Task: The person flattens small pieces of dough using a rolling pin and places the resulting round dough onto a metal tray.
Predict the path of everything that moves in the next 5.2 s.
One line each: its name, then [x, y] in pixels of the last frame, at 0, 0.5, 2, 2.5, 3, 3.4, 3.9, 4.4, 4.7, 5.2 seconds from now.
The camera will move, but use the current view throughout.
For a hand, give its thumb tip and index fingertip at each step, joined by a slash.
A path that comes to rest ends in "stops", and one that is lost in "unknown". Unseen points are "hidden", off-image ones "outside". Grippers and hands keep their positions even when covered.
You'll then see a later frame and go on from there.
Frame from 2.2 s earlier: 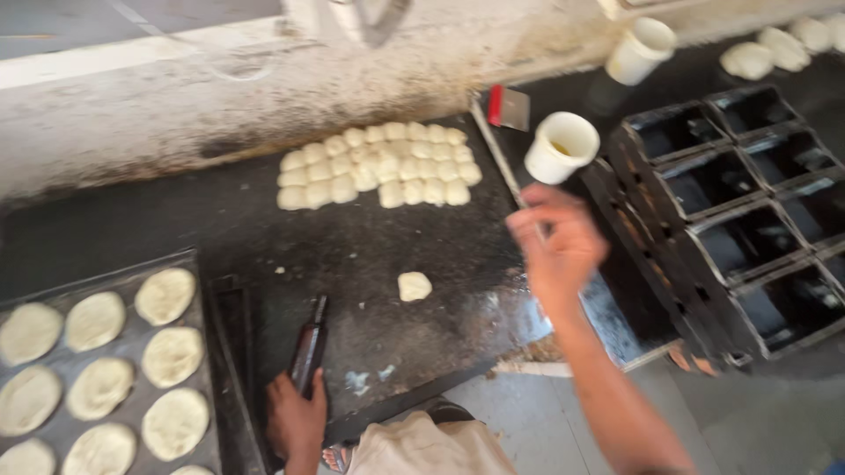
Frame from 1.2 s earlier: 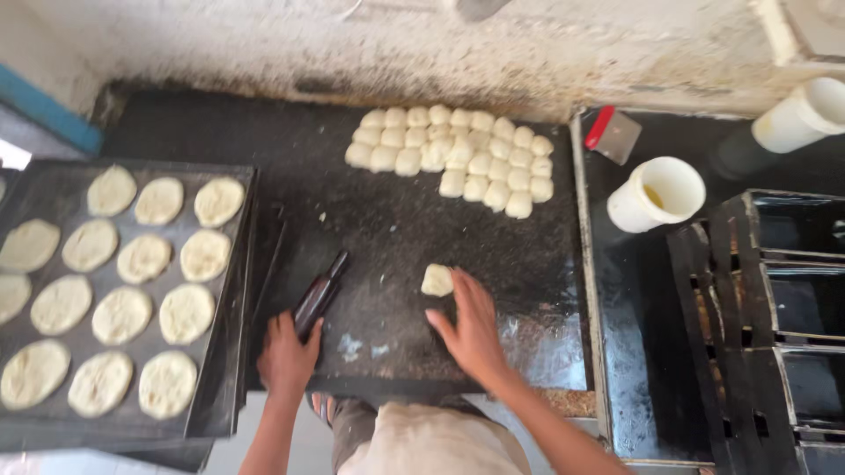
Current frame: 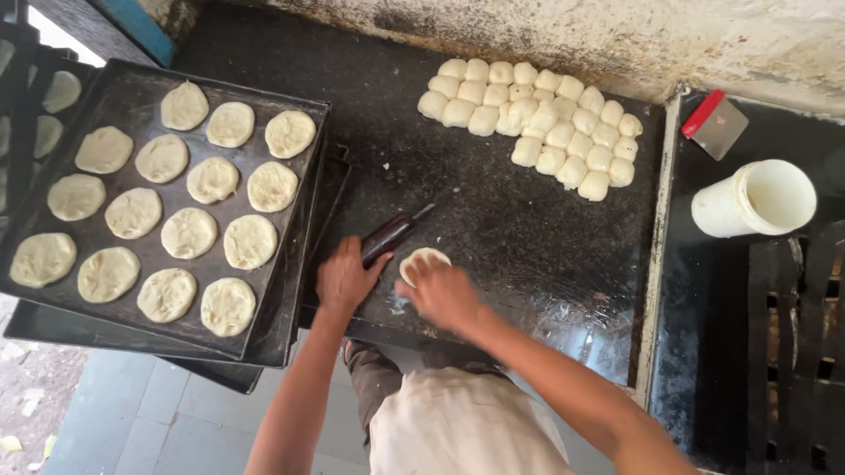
dark wooden rolling pin: [380, 241] [409, 243] [364, 265] [375, 299] [369, 249] [364, 258] [374, 244] [380, 239] [378, 242] [380, 256]
metal tray full of dough rounds: [165, 205] [165, 205] [165, 205] [165, 205] [165, 205] [167, 200] outside outside outside outside
small dough piece: [424, 267] [412, 270] [102, 117] [102, 117] [102, 117] [102, 117] [40, 144] outside outside hidden
left hand: [391, 260]/[361, 252] [403, 245]/[376, 228] [372, 295]/[363, 271] unknown
right hand: [407, 295]/[420, 266] [435, 217]/[437, 219] [341, 245]/[345, 220] [383, 311]/[384, 271] [381, 260]/[388, 217] [374, 272]/[383, 231] [382, 253]/[393, 215] [380, 247]/[395, 208] [378, 249]/[392, 209] [385, 268]/[404, 229]

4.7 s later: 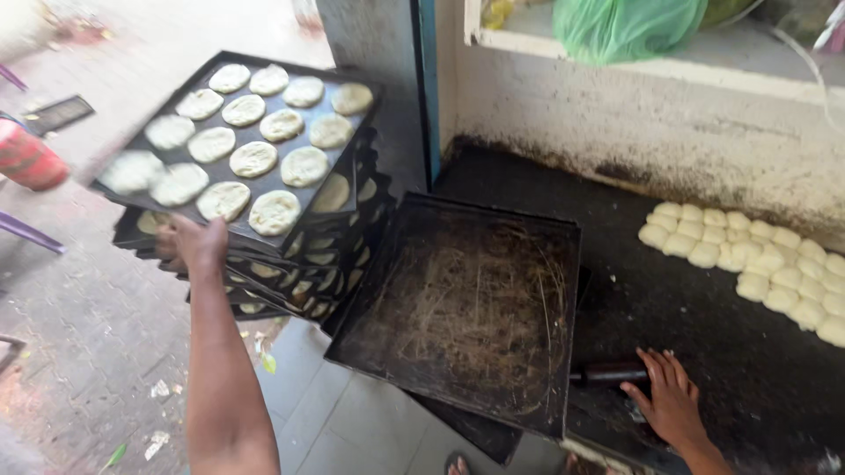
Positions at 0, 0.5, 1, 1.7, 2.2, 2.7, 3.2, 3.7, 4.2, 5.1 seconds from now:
dark wooden rolling pin: [615, 372] [616, 388] [617, 388] [606, 352] [597, 354] [609, 336] [653, 392] [592, 369] [591, 373] [603, 389]
metal tray full of dough rounds: [240, 148] [335, 171] [335, 171] [335, 171] [335, 171] [335, 171] [335, 171] [335, 171] [335, 171] hidden
scratched dark metal tray: [465, 310] [465, 310] [460, 281] [468, 257] stops
small dough piece: [753, 285] [753, 285] [753, 285] [736, 321] [672, 329] [657, 392] [644, 416] [647, 403] [530, 346] [546, 352]
small dough piece: [780, 298] [780, 298] [780, 298] [780, 298] [780, 298] [780, 298] [780, 298] [780, 298] [780, 298] [788, 332]
left hand: [214, 221]/[160, 206] [345, 350]/[292, 357] [411, 363]/[377, 357] [592, 374]/[586, 343] [584, 379]/[574, 348] [604, 357]/[586, 329] [650, 397]/[618, 367] [594, 397]/[571, 376] [578, 408]/[563, 400] [608, 408]/[577, 380]
right hand: [618, 380]/[635, 344] [624, 402]/[647, 367] [628, 401]/[650, 373] [778, 346]/[766, 327] [689, 359]/[684, 336] [646, 419]/[659, 385] [687, 367]/[681, 360] [660, 402]/[664, 392] [551, 349]/[535, 336] [809, 360]/[799, 335]

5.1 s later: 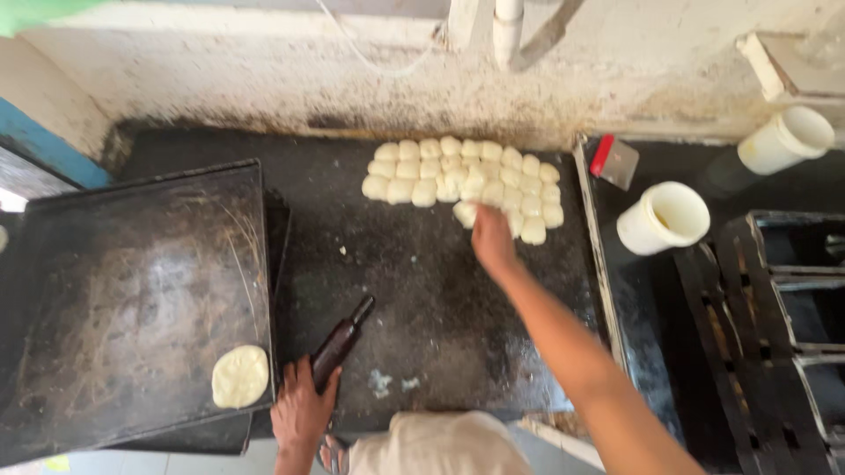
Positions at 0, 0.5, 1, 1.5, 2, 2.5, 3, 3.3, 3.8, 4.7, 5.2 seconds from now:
dark wooden rolling pin: [331, 352] [324, 341] [321, 350] [311, 354] [323, 341] [322, 339] [320, 333] [327, 339] [377, 323] [315, 327] [346, 323]
small dough piece: [467, 214] [406, 275] [419, 330] [419, 330] [417, 323] [400, 316] [389, 290] [388, 318] [382, 311] [197, 339] [181, 362]
left hand: [338, 368]/[306, 358] [333, 358]/[301, 351] [325, 366]/[296, 354] [320, 374]/[288, 368] [330, 359]/[298, 353] [326, 359]/[297, 347] [322, 364]/[296, 346] [332, 362]/[303, 347] [378, 334]/[346, 320] [323, 351]/[306, 348] [341, 360]/[326, 344]
right hand: [480, 232]/[468, 216] [416, 294]/[401, 275] [468, 282]/[485, 253] [500, 204]/[517, 171] [424, 304]/[422, 276] [398, 321]/[401, 295] [398, 299]/[392, 277] [384, 349]/[376, 295] [389, 273]/[383, 266] [211, 335]/[211, 339] [219, 360]/[211, 344]

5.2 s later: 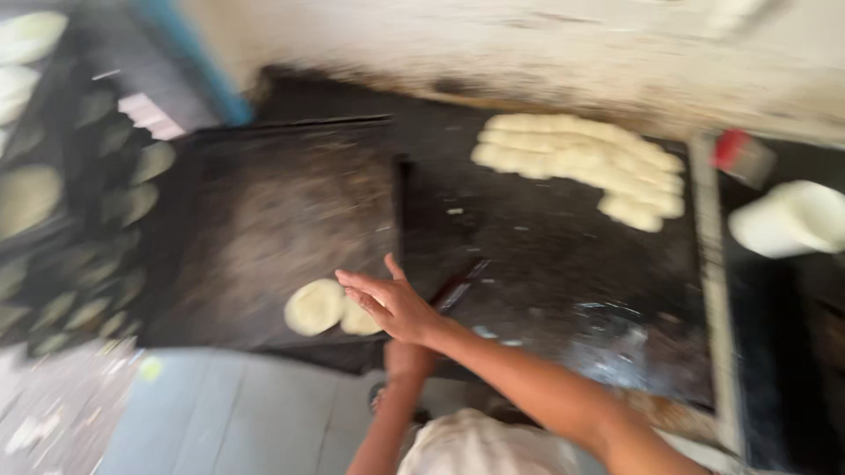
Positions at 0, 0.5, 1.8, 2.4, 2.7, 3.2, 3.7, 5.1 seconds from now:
dark wooden rolling pin: [446, 297] [443, 300] [466, 270] [510, 321] [433, 289] [445, 283] [443, 292] [504, 294]
small dough piece: [617, 207] [606, 196] [522, 286] [513, 288] [477, 297] [267, 294] stops
small dough piece: [644, 218] [644, 218] [644, 218] [644, 218] [644, 218] [644, 218] [644, 218] [507, 288]
left hand: [438, 331]/[425, 313] [447, 317]/[420, 309] [473, 292]/[446, 286] [497, 327]/[478, 300] [436, 309]/[413, 300] [435, 313]/[428, 293] [442, 313]/[418, 294] [502, 303]/[473, 285]
right hand: [363, 301]/[354, 286] [607, 213]/[606, 197] [503, 314]/[509, 285] [535, 281]/[536, 265] [461, 290]/[460, 283] [242, 256]/[237, 265] [577, 216]/[583, 205] [527, 250]/[523, 246]

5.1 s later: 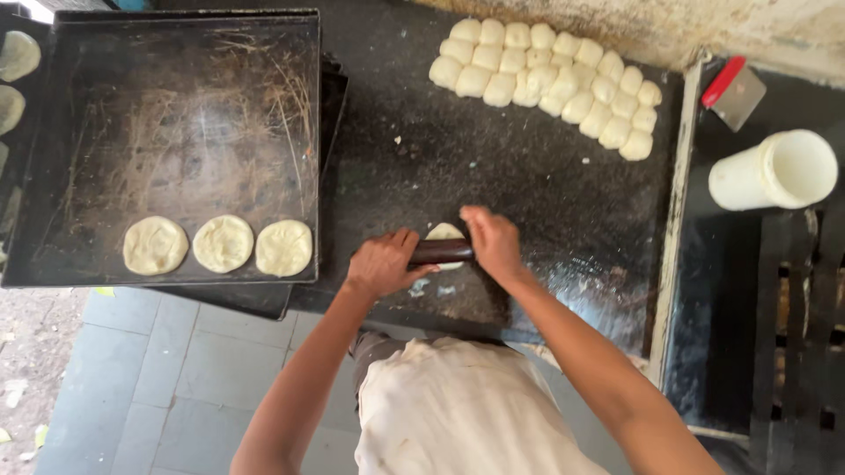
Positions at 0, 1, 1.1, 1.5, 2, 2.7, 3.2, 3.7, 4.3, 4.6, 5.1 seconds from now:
dark wooden rolling pin: [437, 251] [347, 276] [406, 230] [411, 229] [388, 225] [389, 224] [408, 227] [456, 240] [395, 235] [395, 228] [402, 223]
small dough piece: [445, 243] [97, 201] [106, 215] stops
small dough piece: [499, 90] [499, 90] [499, 90] [499, 90] [504, 139] [461, 202] [472, 245] [463, 240] [335, 179] [307, 154] [307, 154]
small dough piece: [471, 82] [471, 82] [471, 82] [471, 82] [471, 82] [471, 82] [471, 82] [471, 82] [471, 82] [471, 82] [512, 62]
left hand: [433, 261]/[407, 237] [394, 265]/[387, 250] [399, 265]/[393, 240] [387, 270]/[376, 263] [385, 250]/[359, 237] [383, 252]/[359, 232] [410, 241]/[384, 229] [459, 259]/[440, 227] [396, 252]/[372, 234] [398, 248]/[375, 227] [402, 241]/[373, 226]
right hand: [468, 206]/[466, 201] [140, 200]/[144, 204] [112, 197]/[122, 209] [287, 205]/[280, 191] [513, 165]/[504, 147] [472, 216]/[469, 189] [435, 276]/[455, 231] [490, 215]/[488, 204] [346, 179]/[348, 190] [322, 159]/[324, 168] [517, 68]/[519, 42]

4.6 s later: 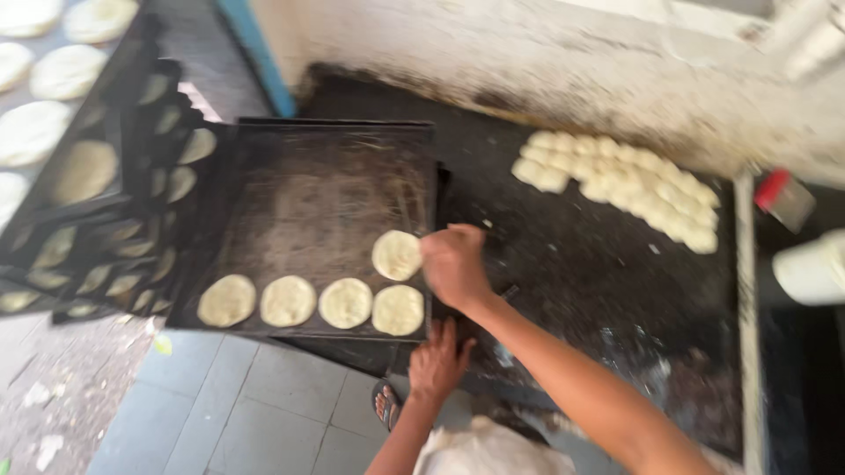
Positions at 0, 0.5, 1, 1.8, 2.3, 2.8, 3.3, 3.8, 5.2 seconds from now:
dark wooden rolling pin: [467, 321] [476, 317] [475, 310] [536, 316] [493, 330] [462, 320] [471, 306] [473, 317] [502, 295]
small dough piece: [551, 179] [570, 182] [535, 298] [544, 322] [544, 330] [362, 220] [334, 239] [362, 242] [362, 242]
small dough piece: [527, 170] [527, 170] [527, 170] [527, 170] [527, 170] [527, 170] [527, 170] [527, 170] [525, 318]
left hand: [470, 340]/[448, 318] [478, 335]/[449, 318] [479, 331]/[452, 320] [526, 325]/[503, 298] [503, 357]/[479, 335] [474, 331]/[451, 309] [469, 330]/[450, 312] [478, 326]/[451, 311] [498, 313]/[476, 296]
right hand: [421, 258]/[419, 265] [581, 187]/[583, 167] [553, 307]/[550, 285] [573, 297]/[571, 285] [556, 310]/[565, 292] [390, 235]/[383, 240] [338, 275]/[333, 231] [382, 210]/[372, 192] [530, 338]/[534, 309]

